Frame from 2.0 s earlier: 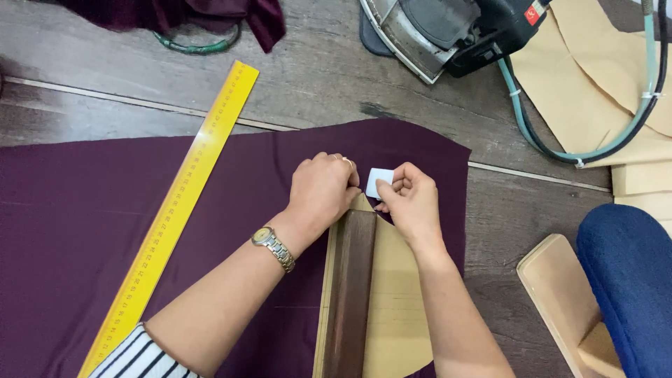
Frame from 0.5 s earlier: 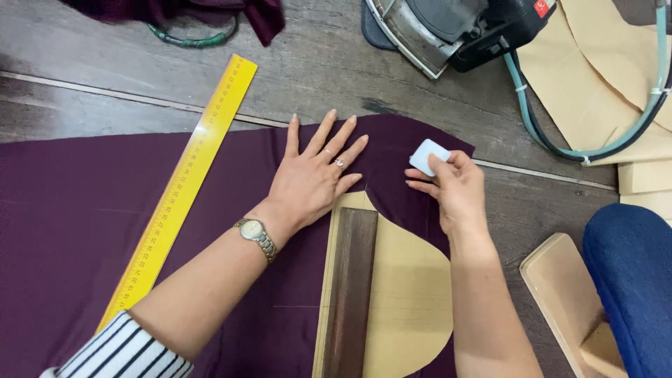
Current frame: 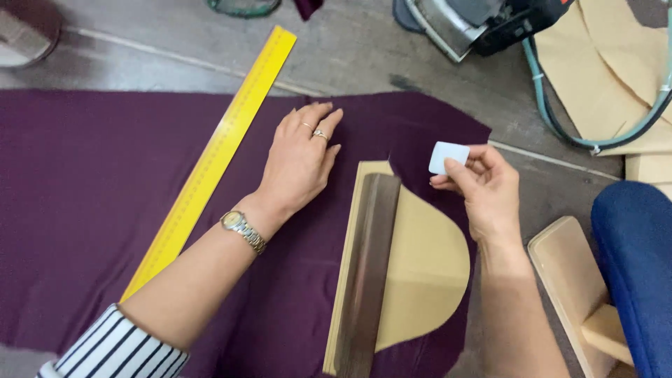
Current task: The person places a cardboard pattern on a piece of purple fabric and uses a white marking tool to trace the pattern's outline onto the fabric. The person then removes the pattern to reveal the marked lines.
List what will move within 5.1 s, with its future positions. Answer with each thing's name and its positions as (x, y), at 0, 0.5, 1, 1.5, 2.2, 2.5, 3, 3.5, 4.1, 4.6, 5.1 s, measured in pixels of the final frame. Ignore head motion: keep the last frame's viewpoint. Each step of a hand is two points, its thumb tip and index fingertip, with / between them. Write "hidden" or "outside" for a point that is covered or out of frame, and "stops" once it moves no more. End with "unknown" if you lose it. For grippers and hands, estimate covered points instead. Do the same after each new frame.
white tailor's chalk: (448, 159) (337, 303) outside outside (323, 365) (324, 368) (324, 357) (325, 340) (330, 307) (331, 308) (333, 283)
left hand: (337, 149)/(341, 115) (306, 346)/(310, 330) outside outside outside outside outside (324, 356)/(318, 360) (323, 341)/(315, 347) (328, 311)/(320, 317) (326, 310)/(318, 315)
right hand: (448, 162)/(454, 154) (340, 307)/(331, 304) outside outside (329, 352)/(336, 354) (325, 362)/(330, 358) (329, 336)/(338, 339) (331, 329)/(334, 331) (334, 296)/(338, 301) (336, 295)/(342, 297) (336, 268)/(342, 272)

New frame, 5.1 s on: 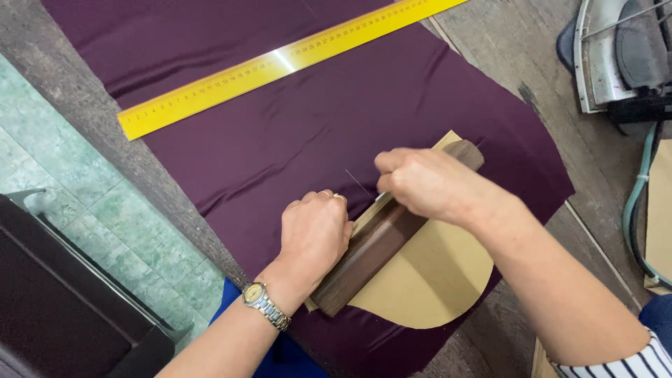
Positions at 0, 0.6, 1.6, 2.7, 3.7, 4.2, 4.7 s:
white tailor's chalk: (380, 196) (383, 198) (408, 182) (426, 165) (446, 145) (454, 137) (473, 119)
left hand: (345, 227)/(336, 226) (364, 210)/(354, 202) (386, 206)/(383, 208) (403, 186)/(401, 189) (415, 171)/(415, 174) (429, 158)/(431, 162) (429, 159)/(432, 160)
right hand: (395, 183)/(395, 193) (393, 186)/(399, 195) (417, 172)/(425, 179) (438, 149)/(439, 161) (457, 129)/(457, 141) (465, 126)/(466, 134) (485, 112)/(490, 124)

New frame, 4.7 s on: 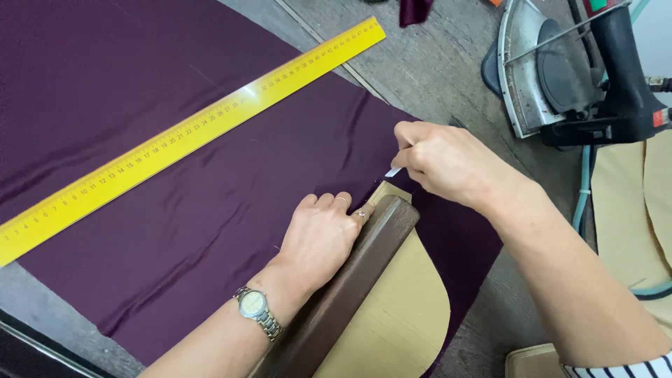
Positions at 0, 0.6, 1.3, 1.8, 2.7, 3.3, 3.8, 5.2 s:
white tailor's chalk: (394, 171) (389, 176) (496, 329) outside outside outside outside outside
dark brown wooden block: (339, 299) (339, 299) (339, 299) (347, 293) (247, 76) outside outside outside
tan cardboard sleeve pattern: (363, 317) (363, 317) (363, 317) (363, 317) (363, 317) (363, 317) (363, 317) (365, 330)
left hand: (354, 220)/(359, 218) (357, 216)/(367, 209) (342, 322)/(338, 269) (356, 377)/(351, 300) (240, 108)/(256, 24) outside (335, 147)/(343, 136) (347, 284)/(347, 273)
right hand: (404, 163)/(412, 174) (400, 162)/(401, 173) (496, 334)/(495, 338) outside outside/(407, 377) outside outside outside/(383, 372)

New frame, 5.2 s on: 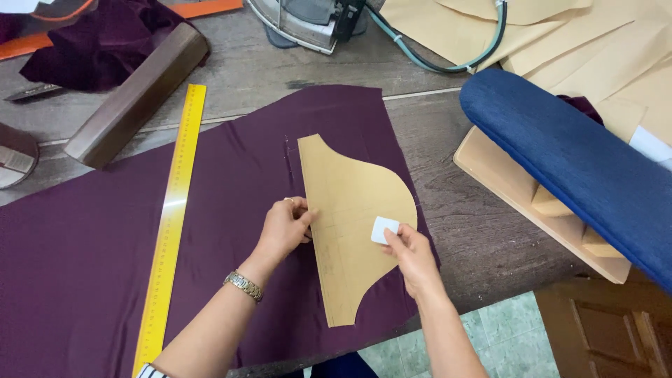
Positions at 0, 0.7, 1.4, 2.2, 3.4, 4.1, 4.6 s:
white tailor's chalk: (384, 231) (379, 264) (349, 288) (355, 292) (356, 289) (441, 219) (427, 234)
tan cardboard sleeve pattern: (355, 223) (99, 117) (111, 112) stops
left hand: (318, 211)/(316, 208) (81, 145)/(64, 140) (338, 299)/(343, 275) (336, 296)/(342, 270) (336, 297)/(341, 272) (337, 298)/(345, 273) (285, 289)/(265, 249)
right hand: (387, 228)/(383, 230) (378, 268)/(372, 264) (349, 290)/(350, 292) (355, 296)/(362, 300) (356, 295)/(361, 296) (441, 222)/(438, 222) (426, 232)/(422, 234)

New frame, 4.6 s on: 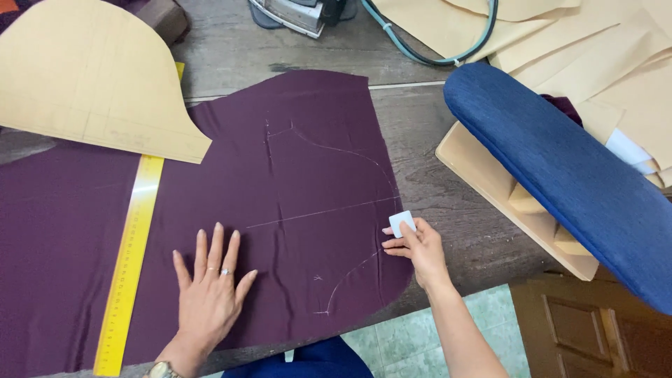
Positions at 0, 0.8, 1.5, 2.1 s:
white tailor's chalk: (402, 224) (404, 209) (355, 117) (225, 115)
left hand: (255, 273)/(236, 232) (221, 267)/(198, 227) (195, 163)/(180, 133) (75, 224)/(55, 198)
right hand: (401, 222)/(398, 224) (401, 207)/(398, 208) (353, 114)/(352, 118) (226, 115)/(228, 115)

